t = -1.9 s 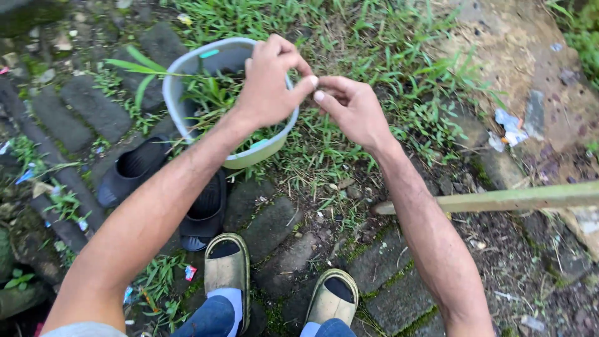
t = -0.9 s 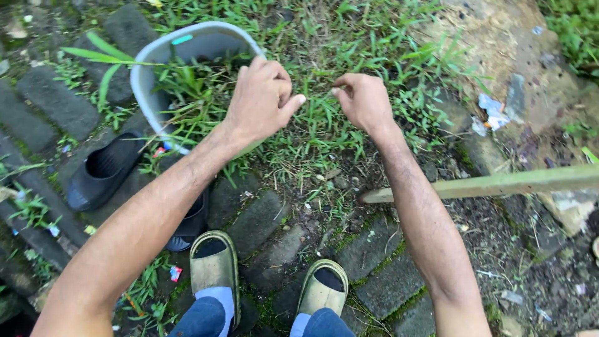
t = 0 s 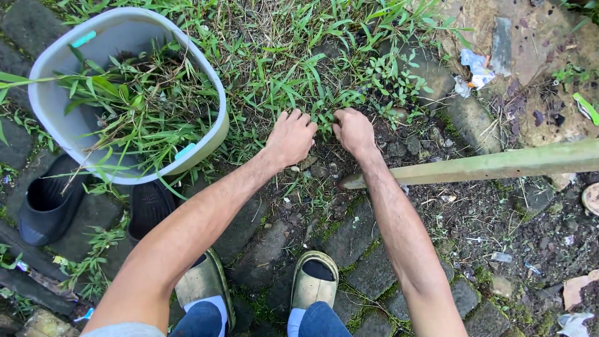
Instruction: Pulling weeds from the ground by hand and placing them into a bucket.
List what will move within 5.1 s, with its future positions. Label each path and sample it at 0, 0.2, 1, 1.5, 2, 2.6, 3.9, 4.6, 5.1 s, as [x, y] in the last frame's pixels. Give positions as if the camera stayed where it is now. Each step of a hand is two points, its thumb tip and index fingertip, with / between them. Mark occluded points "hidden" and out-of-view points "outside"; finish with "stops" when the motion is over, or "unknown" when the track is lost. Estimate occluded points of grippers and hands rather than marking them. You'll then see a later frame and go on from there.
small green weed sprig: [330, 125] [328, 127] [326, 128] [330, 135] [346, 131] [344, 124] hidden hidden hidden
left hand: [311, 143]/[309, 129] [310, 144]/[307, 132] [310, 143]/[305, 131] [309, 142]/[306, 131] [308, 140]/[306, 128] [296, 138]/[302, 127] [241, 121]/[239, 113] [331, 115]/[330, 108] [331, 125]/[326, 117]
right hand: [334, 127]/[336, 119] [336, 123]/[338, 118] [337, 119]/[340, 127] [337, 133]/[336, 132] [344, 128]/[350, 134] [329, 135]/[335, 142] [307, 130]/[298, 119] [365, 132]/[363, 128] [354, 129]/[353, 126]

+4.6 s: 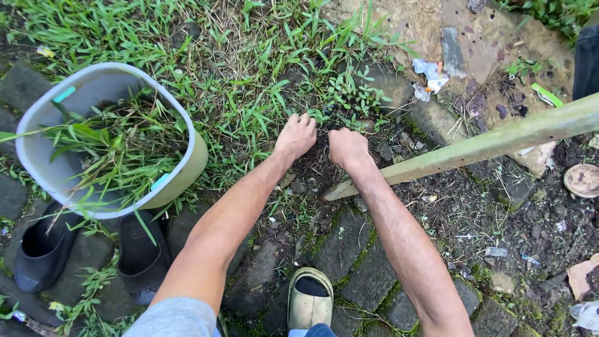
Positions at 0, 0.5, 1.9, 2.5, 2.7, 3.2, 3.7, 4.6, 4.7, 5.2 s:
grey plastic bucket of weeds: [111, 140] [111, 140] [111, 140] [111, 140] [130, 139] [100, 93] [114, 68] [74, 50] [74, 50] [92, 43]
left hand: [308, 137]/[306, 130] [308, 145]/[303, 139] [100, 139]/[90, 132] [68, 186]/[45, 164] [74, 186]/[34, 194] [49, 143]/[51, 138] [81, 114]/[81, 111] [137, 132]/[113, 101] [124, 127]/[105, 87] [130, 115]/[118, 86]
right hand: [339, 147]/[337, 144] [329, 146]/[329, 144] outside [150, 138]/[136, 110] [171, 133]/[176, 95] [162, 87]/[161, 67] [175, 66]/[180, 60] [212, 103]/[217, 96] [228, 115]/[226, 116] [230, 133]/[234, 125]

